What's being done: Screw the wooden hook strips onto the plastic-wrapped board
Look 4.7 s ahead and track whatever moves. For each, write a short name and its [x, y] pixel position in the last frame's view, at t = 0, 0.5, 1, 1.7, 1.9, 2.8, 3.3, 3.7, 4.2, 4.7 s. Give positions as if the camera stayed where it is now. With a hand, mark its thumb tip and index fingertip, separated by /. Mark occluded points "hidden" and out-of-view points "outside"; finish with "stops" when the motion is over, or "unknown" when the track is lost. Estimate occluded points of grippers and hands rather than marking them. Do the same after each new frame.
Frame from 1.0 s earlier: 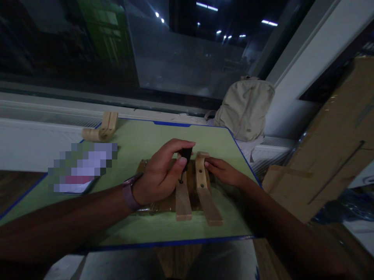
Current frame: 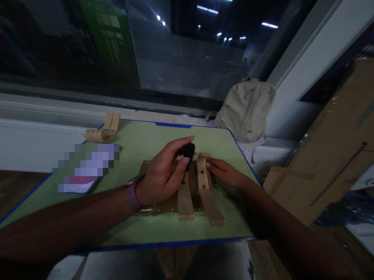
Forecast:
left hand: [188, 162]/[195, 139] [189, 163]/[199, 153] [193, 166]/[199, 153] [186, 162]/[197, 142] [192, 167]/[200, 148] [194, 168]/[198, 149] [193, 168]/[200, 148] [194, 171]/[200, 150] [194, 170]/[198, 151] [189, 167]/[199, 149]

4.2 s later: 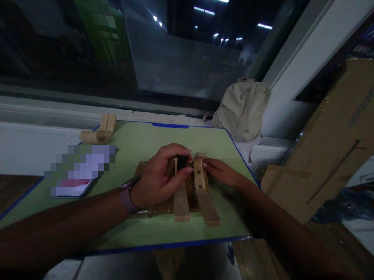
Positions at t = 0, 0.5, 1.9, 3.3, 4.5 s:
black-handled screwdriver: [182, 164] [186, 162] [184, 162] [177, 158] [180, 160]
left hand: [190, 171]/[194, 151] [185, 168]/[194, 150] [184, 166]/[193, 148] [177, 153]/[186, 139] [175, 156]/[186, 144]

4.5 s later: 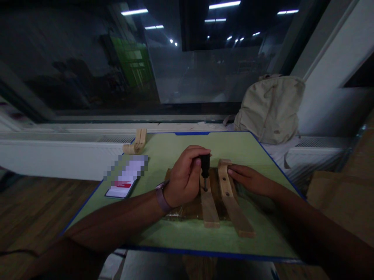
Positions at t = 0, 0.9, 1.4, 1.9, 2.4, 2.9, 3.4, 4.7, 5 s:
left hand: [200, 163]/[209, 151] [207, 167]/[209, 150] [208, 166]/[215, 151] [208, 167]/[210, 152] [204, 165]/[208, 149] [203, 166]/[208, 147] [201, 165]/[209, 146] [207, 167]/[211, 148] [211, 175]/[212, 157]

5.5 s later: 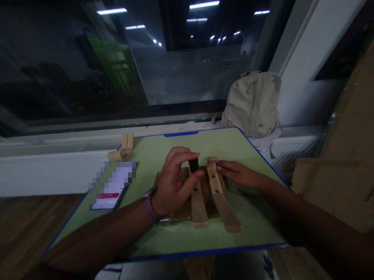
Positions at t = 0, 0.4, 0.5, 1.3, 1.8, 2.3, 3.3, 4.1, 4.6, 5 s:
left hand: [198, 173]/[198, 156] [194, 171]/[197, 154] [197, 172]/[198, 156] [193, 170]/[198, 152] [191, 169]/[195, 151] [193, 168]/[195, 148] [197, 170]/[200, 154] [197, 170]/[199, 154] [200, 174]/[199, 156] [199, 173]/[200, 156]

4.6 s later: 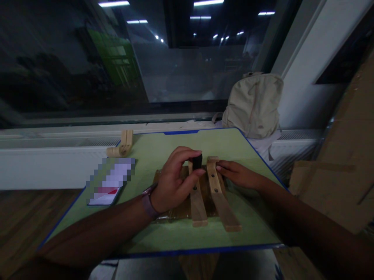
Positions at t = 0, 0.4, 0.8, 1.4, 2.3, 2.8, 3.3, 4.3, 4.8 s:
left hand: [200, 173]/[200, 154] [199, 172]/[201, 155] [196, 169]/[199, 151] [192, 165]/[196, 146] [193, 166]/[196, 146] [191, 164]/[195, 146] [198, 169]/[202, 154] [200, 171]/[201, 155] [198, 174]/[201, 154]

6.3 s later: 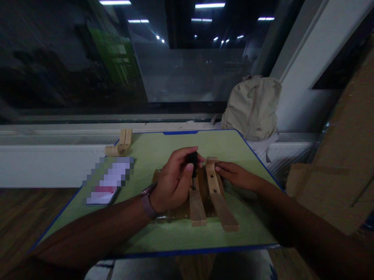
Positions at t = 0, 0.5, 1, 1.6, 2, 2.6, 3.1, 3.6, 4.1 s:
left hand: [192, 168]/[197, 149] [189, 168]/[194, 148] [196, 166]/[201, 146] [201, 172]/[205, 156] [198, 170]/[198, 147] [203, 174]/[199, 158] [202, 176]/[204, 155] [199, 171]/[200, 148] [193, 168]/[198, 147]

